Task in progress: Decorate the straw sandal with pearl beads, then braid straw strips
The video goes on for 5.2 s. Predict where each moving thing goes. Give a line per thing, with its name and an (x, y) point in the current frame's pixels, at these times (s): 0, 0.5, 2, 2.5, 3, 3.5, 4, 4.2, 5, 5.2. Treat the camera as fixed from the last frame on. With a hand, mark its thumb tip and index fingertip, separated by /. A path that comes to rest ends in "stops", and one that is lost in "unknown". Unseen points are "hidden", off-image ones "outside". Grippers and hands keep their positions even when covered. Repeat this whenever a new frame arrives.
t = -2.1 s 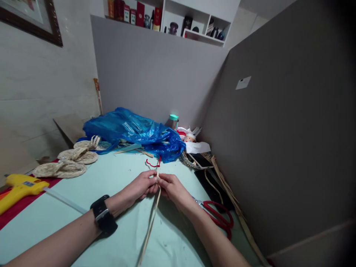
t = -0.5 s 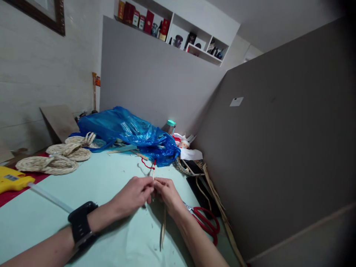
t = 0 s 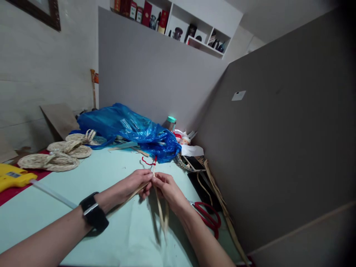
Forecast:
left hand: (156, 173)/(151, 181) (156, 182)/(149, 189) (151, 179)/(146, 185) (152, 173)/(147, 182) (154, 183)/(149, 192) (152, 183)/(148, 191) (152, 184)/(153, 190) (152, 183)/(150, 184) (153, 177)/(149, 185) (155, 182)/(151, 191)
right hand: (150, 177)/(151, 186) (155, 183)/(155, 191) (151, 180)/(150, 188) (152, 180)/(152, 186) (154, 186)/(154, 196) (148, 191)/(150, 201) (148, 180)/(150, 191) (150, 179)/(152, 191) (151, 181)/(149, 190) (150, 184)/(148, 193)

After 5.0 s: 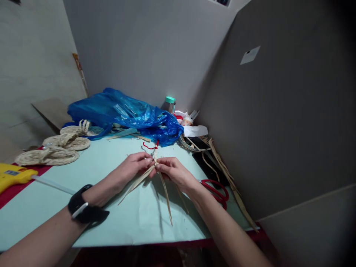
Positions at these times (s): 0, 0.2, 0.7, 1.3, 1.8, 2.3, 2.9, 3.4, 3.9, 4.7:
straw braid with red tie: (155, 162) (156, 164) (157, 169) (153, 165) (151, 169) (153, 169) (155, 169) (154, 174) stops
left hand: (156, 161)/(153, 169) (159, 166)/(155, 174) (159, 172)/(155, 182) (161, 167)/(161, 172) (159, 173)/(152, 182) (152, 181)/(154, 189) (159, 167)/(156, 175) (156, 175)/(154, 180) (156, 173)/(155, 175) (153, 194)/(156, 197)
right hand: (154, 166)/(153, 174) (153, 168)/(152, 177) (162, 185)/(158, 181) (154, 164)/(155, 176) (152, 166)/(154, 179) (154, 169)/(149, 176) (155, 171)/(153, 179) (156, 176)/(154, 183) (162, 164)/(157, 169) (153, 174)/(148, 182)

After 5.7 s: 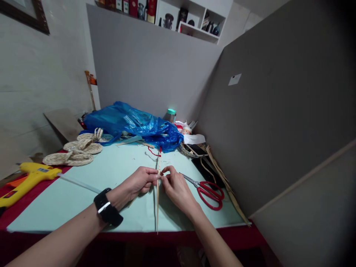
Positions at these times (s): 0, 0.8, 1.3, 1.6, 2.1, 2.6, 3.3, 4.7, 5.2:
bundle of straw strips: (218, 168) (218, 168) (218, 168) (218, 168) (218, 168) (218, 168) (218, 168) (218, 168) (212, 156)
left hand: (163, 177)/(162, 180) (161, 176)/(162, 178) (158, 182)/(157, 189) (169, 191)/(167, 195) (167, 179)/(164, 180) (164, 180)/(160, 185) (163, 180)/(160, 180) (166, 178)/(163, 179) (166, 176)/(168, 180)
right hand: (162, 177)/(160, 176) (160, 170)/(160, 179) (157, 175)/(159, 183) (161, 174)/(160, 179) (162, 180)/(161, 182) (161, 198)/(156, 186) (159, 177)/(159, 186) (160, 178)/(162, 179) (210, 157)/(210, 157)

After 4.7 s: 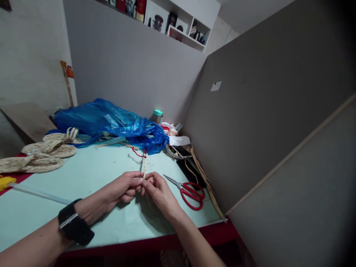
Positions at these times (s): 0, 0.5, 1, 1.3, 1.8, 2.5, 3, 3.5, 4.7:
straw braid with red tie: (145, 176) (144, 178) (145, 178) (144, 178) (142, 176) (138, 177) (137, 185) (141, 178) (141, 179)
bundle of straw strips: (202, 172) (195, 158) (197, 159) (203, 164) (163, 191) (158, 188) (150, 194) (192, 167) (182, 175)
right hand: (141, 182)/(143, 184) (193, 159)/(194, 159) (197, 159)/(196, 158) (201, 152)/(200, 149) (157, 176)/(162, 179) (157, 174)/(158, 179) (151, 179)/(152, 184) (185, 163)/(183, 164) (167, 167)/(171, 170)

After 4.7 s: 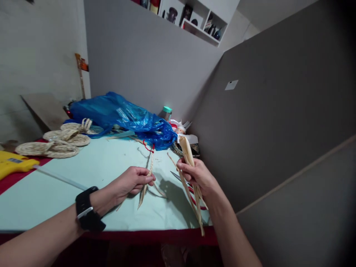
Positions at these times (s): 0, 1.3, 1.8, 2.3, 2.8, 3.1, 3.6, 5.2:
bundle of straw strips: (192, 172) (208, 175) stops
long single straw strip: (184, 184) (165, 222) (159, 224) (156, 225) (155, 227) (158, 227) (153, 228) (164, 239)
left hand: (159, 178)/(154, 181) (156, 177)/(154, 179) (156, 173)/(154, 177) (153, 171)/(158, 175) (155, 174)/(158, 174) (155, 175)/(153, 175) (154, 176)/(153, 174) (150, 184)/(153, 182)
right hand: (177, 163)/(180, 167) (169, 179)/(169, 184) (155, 195)/(157, 196) (153, 191)/(154, 198) (154, 193)/(155, 198) (150, 197)/(149, 200) (147, 212)/(152, 227) (148, 191)/(143, 199)

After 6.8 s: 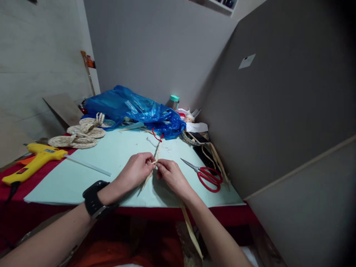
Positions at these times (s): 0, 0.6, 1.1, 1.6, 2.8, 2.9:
long single straw strip: (184, 211) (175, 214) (175, 209) (184, 209) (127, 210) (125, 208)
left hand: (155, 164)/(156, 166) (155, 183)/(161, 182) (164, 161)/(162, 169) (161, 168)/(159, 173) (162, 167)/(162, 168) (162, 167)/(163, 168)
right hand: (157, 166)/(156, 174) (158, 162)/(152, 167) (161, 162)/(161, 173) (163, 170)/(161, 166) (161, 163)/(160, 168) (160, 163)/(157, 169)

